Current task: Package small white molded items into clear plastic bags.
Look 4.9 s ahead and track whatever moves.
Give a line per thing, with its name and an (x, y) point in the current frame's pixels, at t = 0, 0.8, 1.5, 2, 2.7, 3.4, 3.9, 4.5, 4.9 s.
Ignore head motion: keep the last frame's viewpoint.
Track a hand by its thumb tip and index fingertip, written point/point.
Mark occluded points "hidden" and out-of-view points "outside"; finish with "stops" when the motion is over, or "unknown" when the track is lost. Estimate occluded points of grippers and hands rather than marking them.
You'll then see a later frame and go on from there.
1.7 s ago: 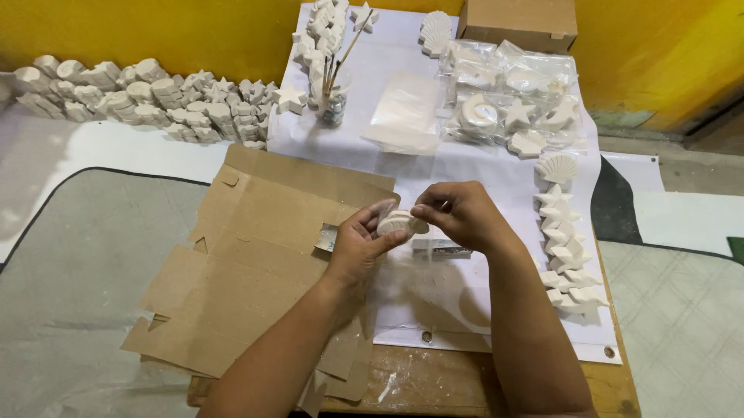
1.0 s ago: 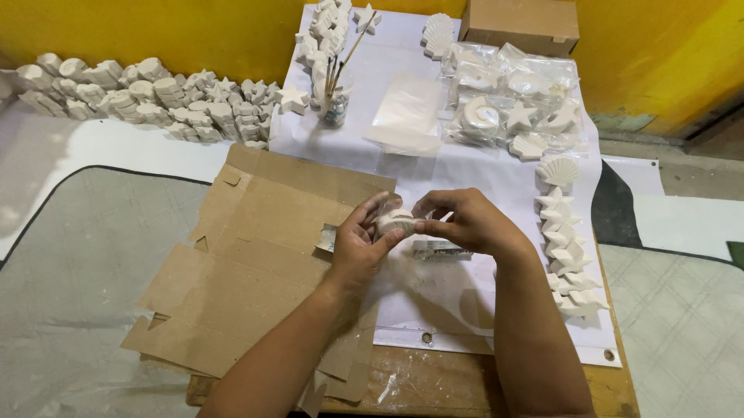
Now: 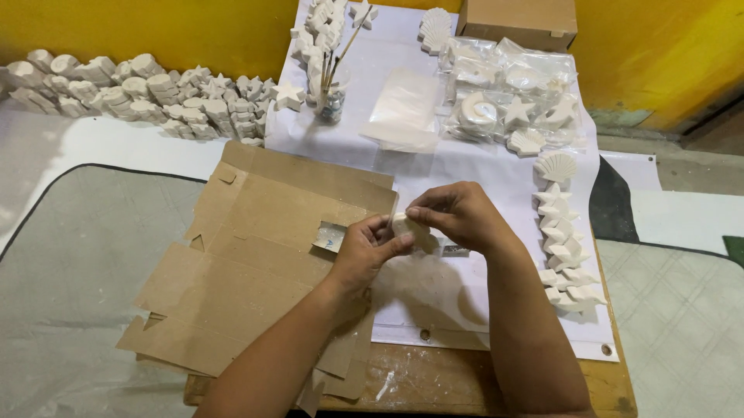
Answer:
white fish-shaped molded piece: (409, 230) (410, 241) (412, 245) (405, 238) (402, 232) (403, 233) (394, 227) (386, 241) (405, 213)
clear plastic bag: (407, 230) (412, 227) (418, 226) (417, 212) (421, 219) (413, 205) (408, 196) (394, 200) (423, 184)
left hand: (419, 241)/(413, 221) (421, 261)/(423, 247) (423, 263)/(420, 254) (418, 260)/(412, 244) (414, 256)/(406, 225) (406, 231)/(403, 209) (388, 215)/(384, 204) (376, 208)/(378, 207) (407, 229)/(404, 218)
right hand: (411, 211)/(407, 209) (416, 200)/(416, 200) (430, 216)/(425, 215) (430, 216)/(441, 193) (428, 231)/(430, 232) (430, 186)/(466, 134) (402, 218)/(405, 218) (389, 246)/(395, 232) (422, 193)/(421, 198)

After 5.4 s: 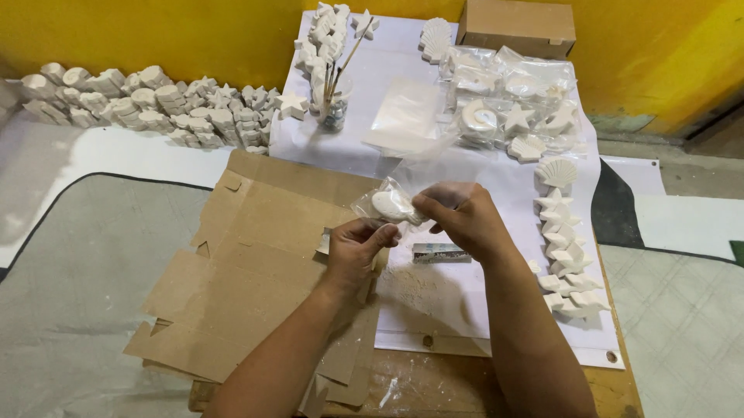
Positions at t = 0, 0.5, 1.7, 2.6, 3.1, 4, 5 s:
white fish-shaped molded piece: (396, 207) (394, 215) (391, 235) (375, 240) (377, 239) (385, 236) (384, 235)
clear plastic bag: (413, 192) (408, 189) (381, 206) (379, 221) (381, 211) (387, 224) (384, 222)
left hand: (399, 224)/(394, 230) (414, 231)/(407, 238) (395, 218)/(390, 218) (357, 203)/(360, 204) (359, 198)/(352, 187) (380, 220)/(371, 197) (379, 211)/(374, 208)
right hand: (411, 199)/(413, 203) (407, 197)/(415, 201) (394, 225)/(401, 218) (405, 207)/(409, 205) (402, 218)/(403, 194) (412, 225)/(413, 204) (397, 228)/(403, 214)

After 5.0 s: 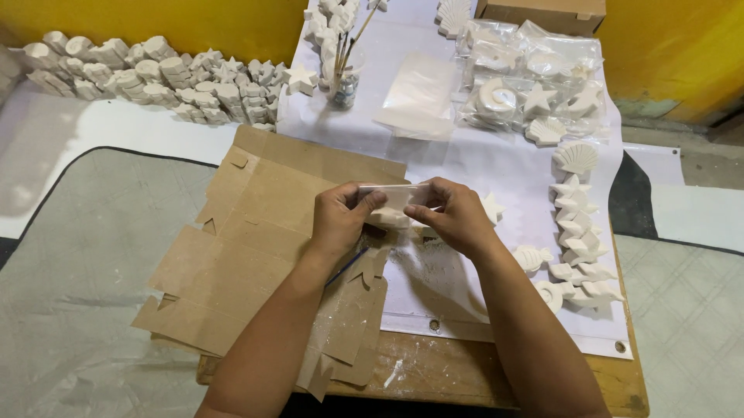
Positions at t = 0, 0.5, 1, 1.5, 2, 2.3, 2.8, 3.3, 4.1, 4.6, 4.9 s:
clear plastic bag: (393, 206) (392, 205) (389, 211) (391, 214) (389, 215) (387, 220) (388, 215) (391, 208) (398, 209) stops
left hand: (388, 194)/(383, 191) (374, 190)/(363, 164) (367, 199)/(366, 183) (391, 217)/(382, 195) (381, 200)/(379, 198) (378, 200)/(376, 199) (372, 186)/(367, 179) (374, 176)/(372, 173) (382, 191)/(387, 205) stops
right hand: (406, 212)/(412, 197) (415, 199)/(426, 171) (409, 226)/(411, 198) (404, 207)/(403, 197) (400, 216)/(399, 207) (400, 213)/(400, 211) (403, 195)/(399, 203) (415, 186)/(403, 196) (422, 190)/(409, 204) stops

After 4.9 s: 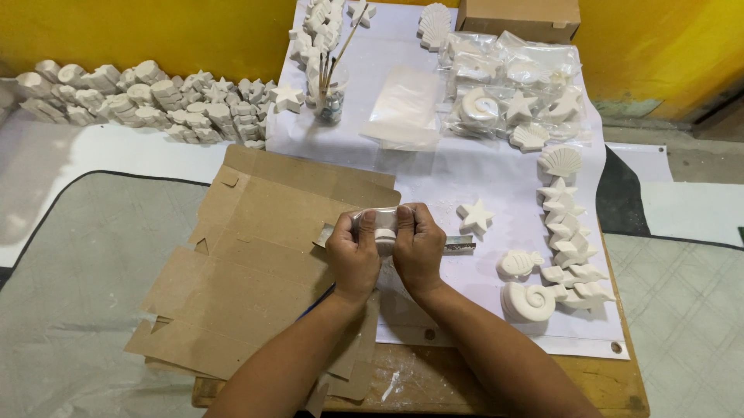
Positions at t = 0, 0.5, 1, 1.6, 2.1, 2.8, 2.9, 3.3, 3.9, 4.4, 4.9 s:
white fish-shaped molded piece: (385, 238) (378, 237) (369, 236) (406, 212) (470, 63) (467, 41) (466, 45) (451, 48) (463, 57) stops
clear plastic bag: (384, 225) (378, 225) (369, 224) (404, 201) (470, 48) (461, 39) (461, 44) (445, 48) (464, 54) stops
clear plastic bag: hidden hidden hidden hidden hidden hidden hidden hidden (390, 115) (383, 121) (368, 246)
left hand: (369, 208)/(373, 223) (361, 204)/(370, 219) (348, 200)/(362, 213) (328, 199)/(341, 206) (352, 215)/(364, 222) (337, 229)/(351, 235) (336, 228)/(350, 236) (337, 227)/(349, 232) (342, 225)/(354, 231) (334, 221)/(347, 225) (361, 257)/(360, 217)
right hand: (407, 205)/(397, 219) (404, 199)/(391, 217) (381, 209)/(378, 214) (425, 183)/(419, 186) (492, 22)/(483, 42) (500, 33)/(502, 32) (498, 49)/(509, 30) (457, 38)/(465, 56) (400, 155)/(394, 157) (394, 143)/(398, 149) (388, 258)/(387, 243)

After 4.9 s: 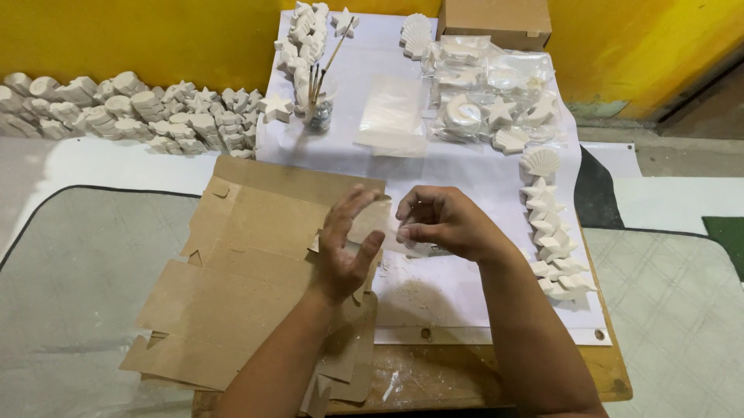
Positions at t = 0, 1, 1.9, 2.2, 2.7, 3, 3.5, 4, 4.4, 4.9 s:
clear plastic bag: (384, 224) (415, 262) (427, 270) (414, 270) (416, 271) (412, 270) (404, 254) stops
white spiral shell molded piece: (514, 286) (514, 286) (514, 286) (514, 286) (506, 300) (496, 273) (449, 174) (438, 193) (430, 206) (428, 199)
left hand: (381, 232)/(376, 197) (396, 230)/(396, 243) (424, 284)/(421, 278) (415, 259)/(410, 267) (415, 264)/(415, 260) (406, 246)/(409, 252) (397, 241)/(400, 251) (403, 249)/(400, 253) (401, 243)/(401, 252) (398, 239)/(406, 249)
right hand: (401, 236)/(399, 223) (422, 237)/(428, 249) (428, 217)/(433, 237) (491, 241)/(492, 228) (509, 326)/(515, 286) (493, 303)/(493, 254) (451, 183)/(449, 146) (429, 211)/(445, 165) (425, 214)/(425, 184) (427, 211)/(432, 169)

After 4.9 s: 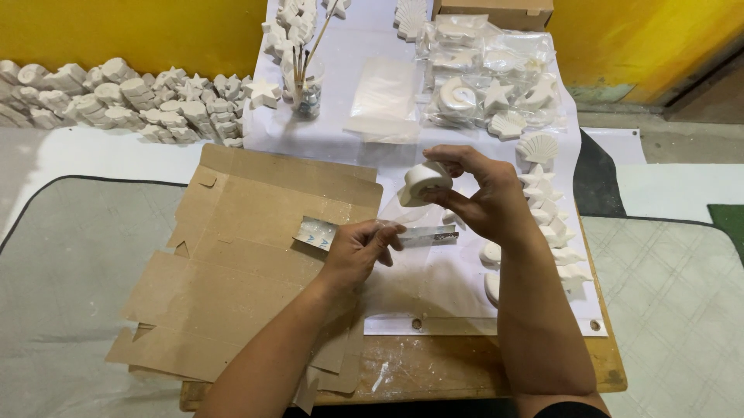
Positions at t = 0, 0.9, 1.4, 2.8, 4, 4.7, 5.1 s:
clear plastic bag: (401, 236) (400, 244) (394, 251) (372, 253) (384, 239) (397, 230) (406, 215)
white spiral shell molded piece: (425, 183) (408, 199) (395, 204) (370, 218) (383, 225) (396, 231) (402, 238)
left hand: (395, 224)/(403, 235) (387, 217)/(407, 216) (393, 223)/(398, 211) (365, 203)/(367, 198) (399, 238)/(389, 224) (407, 245)/(403, 234) (410, 249)/(408, 239)
right hand: (424, 195)/(429, 152) (407, 202)/(410, 168) (390, 198)/(394, 172) (374, 221)/(380, 203) (388, 206)/(386, 197) (396, 192)/(395, 192) (423, 168)/(420, 171)

